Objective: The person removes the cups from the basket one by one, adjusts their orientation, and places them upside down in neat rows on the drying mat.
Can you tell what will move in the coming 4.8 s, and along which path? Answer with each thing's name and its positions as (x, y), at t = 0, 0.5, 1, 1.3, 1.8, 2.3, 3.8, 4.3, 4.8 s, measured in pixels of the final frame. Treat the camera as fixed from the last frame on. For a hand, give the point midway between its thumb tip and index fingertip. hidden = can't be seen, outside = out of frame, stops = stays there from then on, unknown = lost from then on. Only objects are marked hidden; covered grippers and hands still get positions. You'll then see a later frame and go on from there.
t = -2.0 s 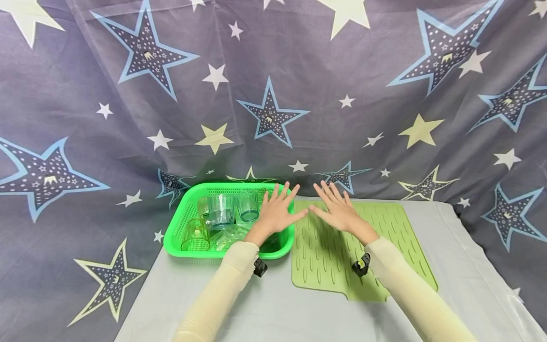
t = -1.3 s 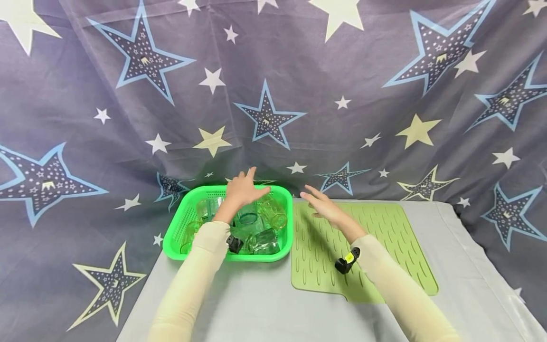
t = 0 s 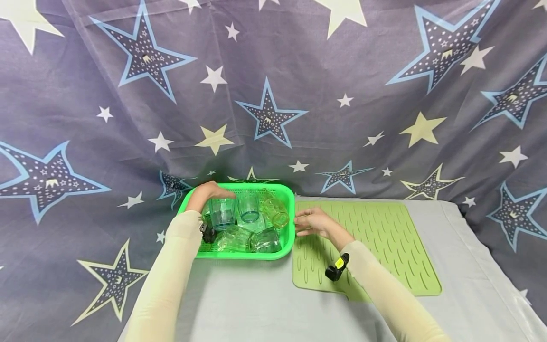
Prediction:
wide blue transparent cup: (222, 213) (222, 213) (223, 214) (224, 213) (223, 213) (223, 206) (257, 169) (272, 166) (287, 167)
left hand: (219, 189) (217, 197) (216, 200) (218, 204) (217, 207) (216, 201) (250, 165) (262, 162) (276, 164)
right hand: (287, 218) (286, 223) (286, 223) (286, 223) (286, 223) (286, 223) (286, 224) (293, 211) (302, 176)

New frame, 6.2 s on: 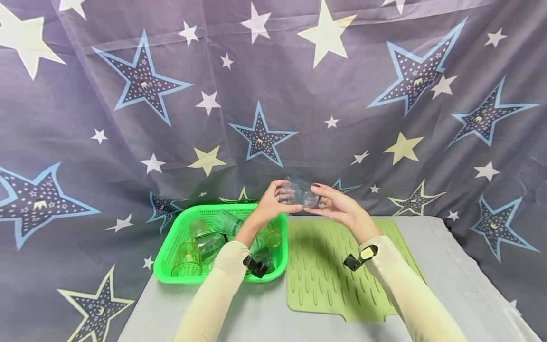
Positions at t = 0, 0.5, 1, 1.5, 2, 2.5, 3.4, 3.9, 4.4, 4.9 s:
wide blue transparent cup: (302, 192) (303, 192) (316, 189) (330, 184) (339, 183) (350, 179) (376, 194) (379, 200) (381, 205) (382, 212)
yellow transparent cup: (263, 223) (263, 223) (263, 223) (263, 223) (263, 223) (263, 223) (273, 223) stops
left hand: (287, 193) (279, 194) (269, 202) (261, 208) (262, 213) (262, 218) (263, 226) stops
right hand: (306, 187) (308, 186) (319, 181) (333, 175) (341, 173) (350, 170) (366, 186) (371, 193) (374, 198) (375, 204)

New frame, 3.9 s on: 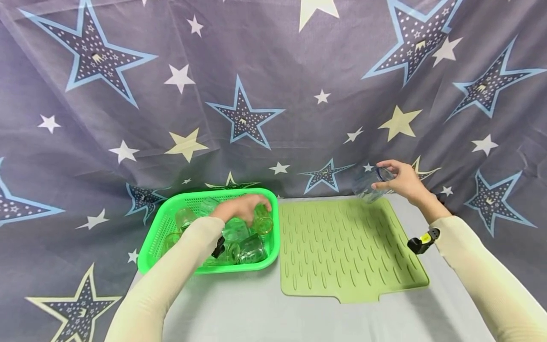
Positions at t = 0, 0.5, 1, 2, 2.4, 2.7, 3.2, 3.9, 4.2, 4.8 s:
wide blue transparent cup: (373, 183) (377, 187) (378, 194) (380, 205) (378, 205) stops
yellow transparent cup: (262, 214) (262, 215) (261, 214) (257, 200) (252, 194) (246, 188) (242, 182) (246, 179) (249, 179) (252, 178)
left hand: (252, 217) (253, 218) (254, 218) (252, 198) (246, 191) (241, 186) (237, 182) (240, 178) (244, 178) (247, 178)
right hand: (365, 176) (368, 180) (369, 186) (368, 193) (367, 195) (366, 197) (364, 197) (362, 199) (362, 199) (360, 189)

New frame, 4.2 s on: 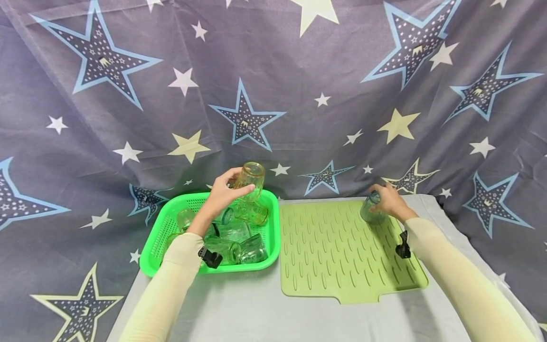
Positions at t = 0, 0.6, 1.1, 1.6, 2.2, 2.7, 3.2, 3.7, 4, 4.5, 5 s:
yellow transparent cup: (250, 180) (254, 179) (260, 180) (273, 177) (287, 176) (293, 176) (294, 177) (293, 177) (295, 176) (310, 173) (330, 172)
left hand: (245, 179) (249, 178) (255, 178) (267, 176) (282, 175) (288, 176) (289, 177) (286, 176) (279, 177) (266, 176) (247, 178)
right hand: (362, 200) (360, 191) (359, 168) (334, 153) (296, 161) (290, 167) (289, 169) (286, 170) (289, 169) (303, 165) (320, 165)

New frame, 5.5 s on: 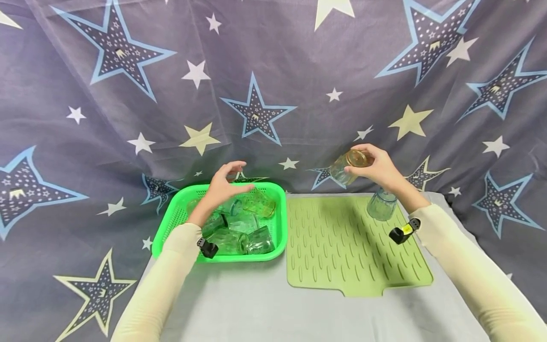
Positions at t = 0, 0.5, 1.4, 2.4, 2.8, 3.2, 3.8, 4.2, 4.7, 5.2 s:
yellow transparent cup: (349, 167) (352, 173) (360, 175) (359, 187) (356, 193) (353, 195) (354, 195) (353, 196) stops
left hand: (244, 175) (237, 183) (230, 192) (228, 194) (227, 197) (224, 200) stops
right hand: (341, 160) (343, 166) (349, 168) (350, 179) (347, 183) (344, 186) (345, 186) (343, 188) (343, 190) (343, 192)

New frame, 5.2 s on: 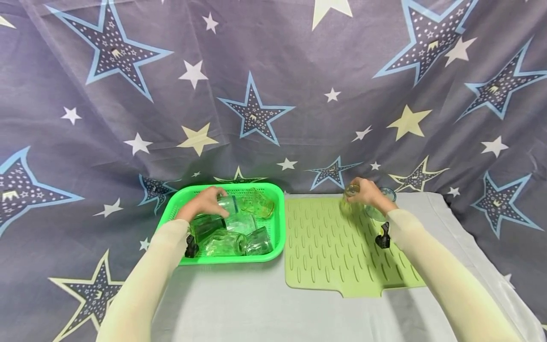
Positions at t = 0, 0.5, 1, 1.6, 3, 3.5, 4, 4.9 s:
light blue transparent cup: (226, 204) (226, 200) (226, 197) (226, 191) (241, 180) (256, 178) (266, 175) (286, 171)
left hand: (222, 204) (220, 201) (220, 199) (221, 194) (237, 182) (251, 179) (261, 177) (282, 172)
right hand: (341, 193) (341, 193) (343, 195) (344, 197) (342, 192) (332, 172) (314, 158) (290, 159)

